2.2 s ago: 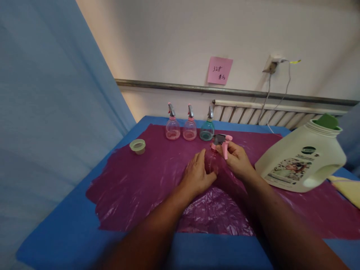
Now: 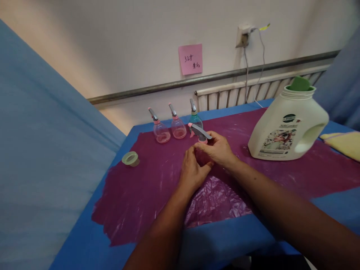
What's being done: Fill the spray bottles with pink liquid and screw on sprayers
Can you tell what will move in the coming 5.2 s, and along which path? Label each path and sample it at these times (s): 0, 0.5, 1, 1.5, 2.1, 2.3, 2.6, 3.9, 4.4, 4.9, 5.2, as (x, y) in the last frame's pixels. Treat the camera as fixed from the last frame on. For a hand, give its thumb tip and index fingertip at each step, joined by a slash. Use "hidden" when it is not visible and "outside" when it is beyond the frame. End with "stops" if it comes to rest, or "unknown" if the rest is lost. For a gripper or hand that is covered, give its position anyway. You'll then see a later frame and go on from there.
pink translucent spray bottle: (202, 156) (202, 155) (202, 155) (202, 155) (214, 120) stops
pink and grey sprayer head: (200, 133) (200, 132) (201, 131) (201, 132) (217, 100) (218, 99) (217, 102) (214, 102) stops
teal translucent spray bottle: (196, 122) (196, 122) (196, 122) (196, 122) (196, 122) (196, 122) (196, 122) (201, 155) (200, 159) stops
green and grey sprayer head: (193, 106) (193, 106) (193, 106) (193, 106) (193, 106) (193, 106) (193, 106) (201, 132) (197, 140) (198, 144) (201, 145)
right hand: (195, 144)/(202, 140) (200, 142)/(198, 138) (198, 144)/(203, 140) (198, 145)/(201, 140) (213, 105)/(216, 105) (214, 106)/(217, 106) (217, 109)/(220, 104) (193, 144)/(198, 140) (198, 149)/(201, 132) stops

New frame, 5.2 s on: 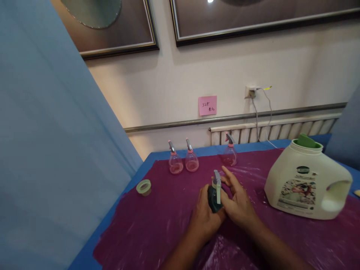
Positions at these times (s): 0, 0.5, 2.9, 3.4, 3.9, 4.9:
teal translucent spray bottle: (214, 199) (215, 200) hidden (218, 192) stops
green and grey sprayer head: (217, 181) (219, 180) (145, 241) stops
white detergent jug with green spout: (307, 181) (307, 181) (307, 181) (307, 181) (328, 181) (300, 171)
right hand: (215, 189)/(220, 167) (214, 188)/(219, 169) (164, 231)/(149, 228) unknown

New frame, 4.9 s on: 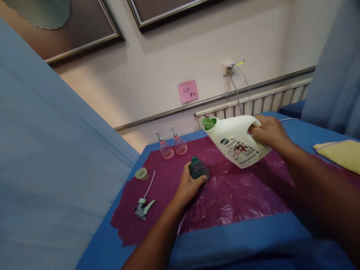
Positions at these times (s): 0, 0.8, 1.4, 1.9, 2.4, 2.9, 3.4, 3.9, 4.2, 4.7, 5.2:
teal translucent spray bottle: (198, 170) (183, 164) stops
white detergent jug with green spout: (238, 140) (239, 152) (235, 154) (233, 153) (232, 155) stops
left hand: (205, 176)/(194, 163) (191, 171)/(181, 154) (186, 175)/(185, 158) (183, 174)/(183, 158) (180, 178)/(183, 160) (178, 178)/(182, 157) (176, 177)/(183, 157) (176, 175)/(183, 153) (175, 174)/(184, 154) (175, 173)/(185, 153) (176, 172)/(186, 152)
right hand: (249, 127)/(251, 129) (247, 134)/(249, 135) (239, 135)/(242, 135) (238, 135)/(239, 135) (232, 137)/(235, 136) (232, 138)/(236, 137) (232, 138)/(235, 138) stops

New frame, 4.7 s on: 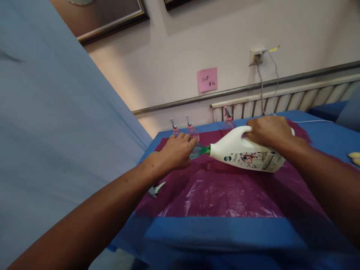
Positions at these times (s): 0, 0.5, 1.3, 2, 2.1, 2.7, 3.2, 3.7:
teal translucent spray bottle: (195, 151) (195, 151) (196, 150) (196, 149) (196, 149) (198, 148) (201, 149) (204, 148)
left hand: (187, 158)/(198, 140) (188, 158)/(200, 140) (188, 156)/(201, 141) (187, 155)/(201, 141) (187, 155)/(201, 141) (189, 152)/(201, 140) (193, 149)/(204, 140) (195, 148)/(208, 139)

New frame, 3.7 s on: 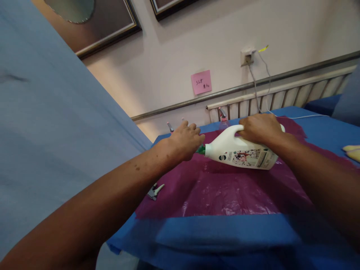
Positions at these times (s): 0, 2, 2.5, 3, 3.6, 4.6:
teal translucent spray bottle: (198, 149) hidden (211, 161) (205, 162) stops
green and grey sprayer head: (154, 192) (154, 192) (154, 195) (162, 143) (201, 128) (204, 144)
white detergent jug with green spout: (240, 149) (272, 141) stops
right hand: (237, 133)/(243, 130) (179, 181)/(176, 181) (155, 189)/(156, 191) (164, 148)/(159, 140) (191, 136)/(198, 127) (199, 152)/(203, 147)

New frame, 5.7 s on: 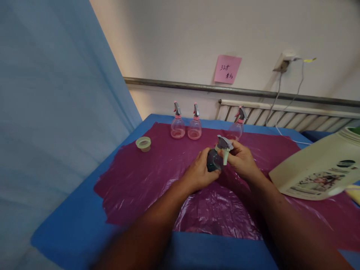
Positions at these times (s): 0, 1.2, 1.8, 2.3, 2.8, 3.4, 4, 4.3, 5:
teal translucent spray bottle: (214, 160) (220, 158) (221, 158) (221, 159) (221, 159) (219, 161) (214, 159) (211, 134) (197, 131)
green and grey sprayer head: (224, 146) (219, 143) (218, 139) (219, 139) (219, 139) (220, 139) (229, 130) (229, 112) (220, 114)
left hand: (218, 172)/(215, 156) (219, 169)/(217, 144) (217, 169)/(215, 142) (219, 169)/(216, 141) (220, 170)/(217, 141) (219, 171)/(216, 142) (219, 171)/(213, 141) (212, 166)/(212, 149) (212, 168)/(215, 162)
right hand: (216, 154)/(220, 147) (222, 146)/(222, 133) (217, 148)/(222, 134) (217, 149)/(221, 136) (218, 151)/(221, 136) (219, 149)/(221, 136) (224, 141)/(228, 137) (223, 119)/(228, 117) (215, 119)/(221, 107)

